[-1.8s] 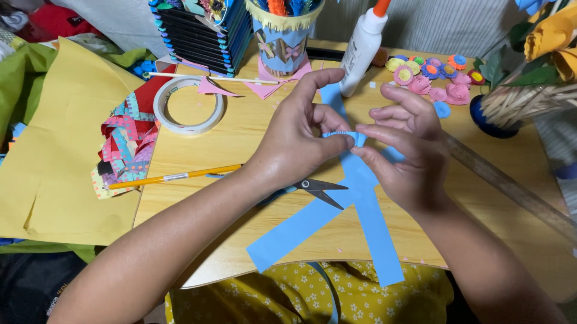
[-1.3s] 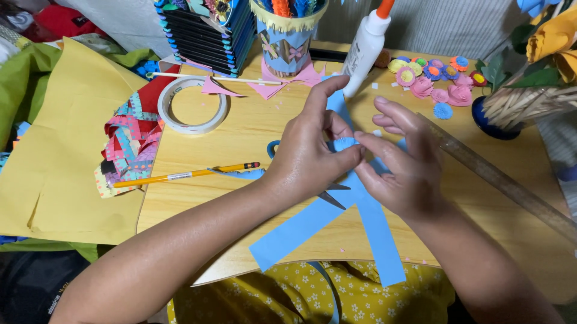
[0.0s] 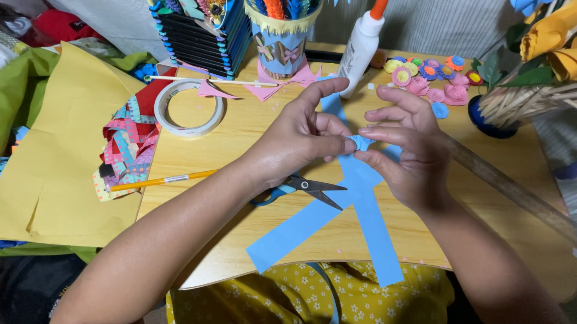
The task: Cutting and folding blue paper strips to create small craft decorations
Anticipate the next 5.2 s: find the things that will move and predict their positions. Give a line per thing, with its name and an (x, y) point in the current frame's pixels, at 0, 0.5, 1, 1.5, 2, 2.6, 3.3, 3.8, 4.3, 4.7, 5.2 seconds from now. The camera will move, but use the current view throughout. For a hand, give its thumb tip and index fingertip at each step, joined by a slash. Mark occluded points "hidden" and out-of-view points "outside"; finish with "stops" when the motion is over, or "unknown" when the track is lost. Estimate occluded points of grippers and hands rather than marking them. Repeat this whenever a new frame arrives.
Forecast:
fringed blue paper strip coil: (362, 142) (353, 140) (344, 145) (361, 141) (362, 140) (349, 141) (352, 138) (358, 138) (351, 139) (351, 140) (364, 152)
left hand: (352, 146)/(350, 87) (347, 145)/(350, 71) (346, 153)/(346, 75) (360, 146)/(350, 72) (350, 143)/(352, 86) (355, 150)/(343, 75) (351, 143)/(342, 79) (346, 136)/(342, 85) (339, 140)/(345, 77) (351, 148)/(344, 75) (363, 151)/(382, 106)
right hand: (359, 149)/(367, 135) (351, 144)/(359, 132) (355, 144)/(354, 135) (357, 150)/(371, 130) (359, 145)/(371, 130) (358, 140)/(357, 131) (352, 144)/(357, 130) (351, 144)/(362, 127) (349, 143)/(355, 129) (354, 144)/(358, 128) (372, 149)/(362, 126)

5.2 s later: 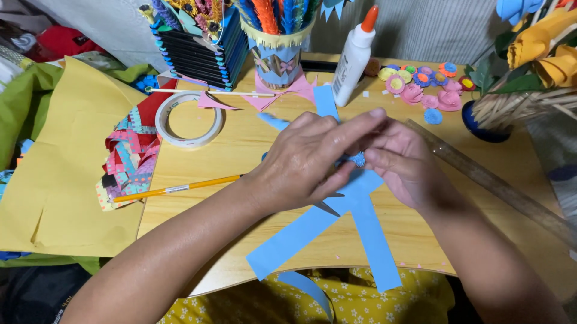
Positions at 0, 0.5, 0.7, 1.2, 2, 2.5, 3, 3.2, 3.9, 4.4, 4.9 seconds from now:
left hand: (356, 158)/(372, 116) (358, 151)/(386, 139) (343, 165)/(361, 100) (348, 159)/(350, 158) (357, 156)/(365, 151) (355, 149)/(356, 149) (344, 149)/(349, 144) (348, 158)/(355, 152) (359, 156)/(361, 150) (353, 152)/(350, 144) (341, 153)/(339, 155)
right hand: (366, 156)/(356, 134) (359, 164)/(357, 128) (349, 159)/(363, 125) (351, 162)/(359, 134) (352, 167)/(370, 134) (356, 151)/(361, 143) (352, 154)/(358, 144) (353, 165)/(362, 150) (353, 155)/(363, 147) (361, 150)/(364, 144) (357, 150)/(359, 141)

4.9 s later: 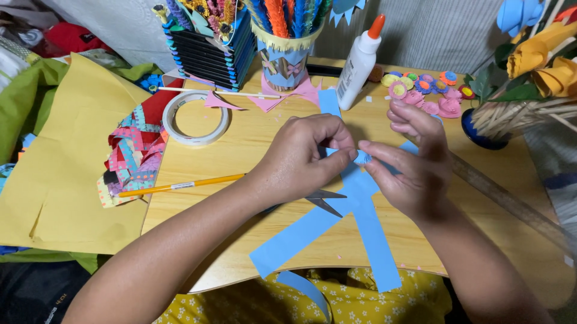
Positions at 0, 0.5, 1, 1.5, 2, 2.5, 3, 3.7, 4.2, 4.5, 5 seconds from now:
fringed blue paper strip coil: (362, 157) (369, 169) (366, 162) (365, 156) (361, 158) (360, 160) (368, 175) (367, 168) (363, 162) stops
left hand: (349, 153)/(348, 155) (368, 170)/(378, 169) (366, 155)/(367, 152) (352, 156)/(350, 151) (348, 155)/(349, 156) (349, 153)/(356, 152) (368, 173)/(378, 162) (366, 166)/(359, 163) (362, 154)/(355, 156) (353, 157)/(350, 161) (357, 154)/(350, 158)
right hand: (364, 151)/(366, 143) (355, 175)/(365, 155) (358, 159)/(367, 147) (366, 149)/(371, 143) (361, 152)/(362, 146) (359, 157)/(363, 147) (356, 183)/(365, 161) (360, 159)/(365, 151) (362, 155)/(364, 146) (360, 155)/(358, 146) (355, 166)/(362, 150)

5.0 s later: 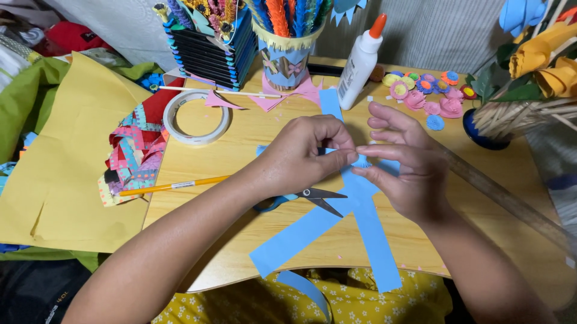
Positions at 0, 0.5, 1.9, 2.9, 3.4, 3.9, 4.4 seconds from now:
left hand: (356, 154)/(349, 158) (367, 163)/(373, 159) (350, 159)/(350, 161) (364, 161)/(363, 160) (358, 157)/(354, 159) (348, 156)/(354, 156) (349, 155)/(354, 157)
right hand: (354, 166)/(362, 150) (361, 171)/(376, 140) (360, 162)/(363, 152) (364, 166)/(372, 150) (357, 164)/(360, 153) (352, 164)/(354, 147) (350, 163)/(352, 145)

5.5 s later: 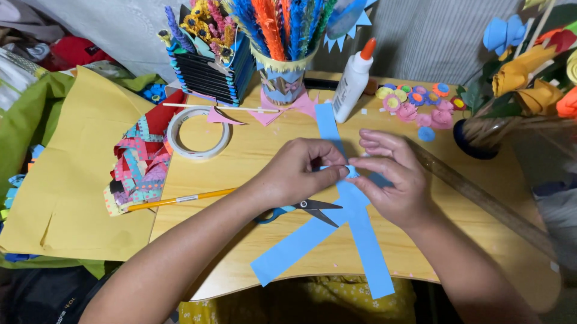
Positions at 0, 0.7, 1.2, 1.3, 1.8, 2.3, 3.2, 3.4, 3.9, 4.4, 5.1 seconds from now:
fringed blue paper strip coil: (351, 172) (352, 177) (363, 184) (361, 180) (337, 152) (334, 149) (340, 157) (341, 160) (357, 166) (352, 160) (343, 158)
left hand: (340, 172)/(345, 170) (343, 173)/(346, 172) (361, 181)/(366, 179) (357, 178)/(362, 175) (331, 152)/(332, 150) (327, 149)/(327, 147) (327, 155)/(328, 154) (330, 157)/(333, 156) (355, 164)/(360, 158) (348, 158)/(354, 153) (337, 157)/(334, 154)
right hand: (348, 175)/(351, 160) (346, 184)/(352, 167) (355, 194)/(359, 169) (354, 190)/(359, 164) (337, 156)/(344, 132) (333, 151)/(333, 136) (336, 158)/(342, 146) (335, 166)/(342, 150) (349, 176)/(352, 151) (345, 171)/(352, 142) (338, 155)/(341, 146)

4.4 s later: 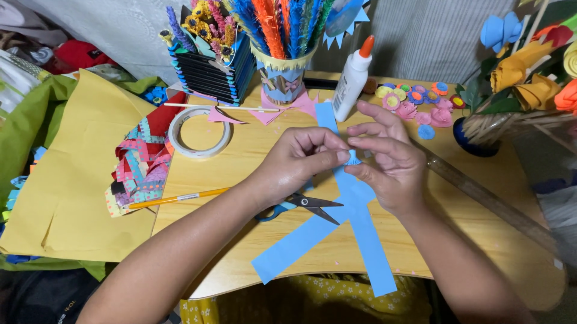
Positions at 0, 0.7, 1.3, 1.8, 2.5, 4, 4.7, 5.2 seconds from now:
fringed blue paper strip coil: (352, 157) (343, 156) (341, 156) (340, 161) (349, 160) (344, 160) (352, 173) (352, 167)
left hand: (348, 155)/(354, 151) (337, 155)/(334, 151) (328, 155)/(330, 154) (329, 157)/(333, 155) (347, 162)/(354, 153) (335, 159)/(337, 158) (349, 170)/(348, 168) (347, 166)/(351, 162)
right hand: (345, 168)/(352, 139) (338, 152)/(341, 144) (336, 153)/(341, 146) (338, 161)/(339, 151) (341, 170)/(349, 135) (341, 158)/(346, 146) (346, 180)/(353, 166) (341, 168)/(358, 139)

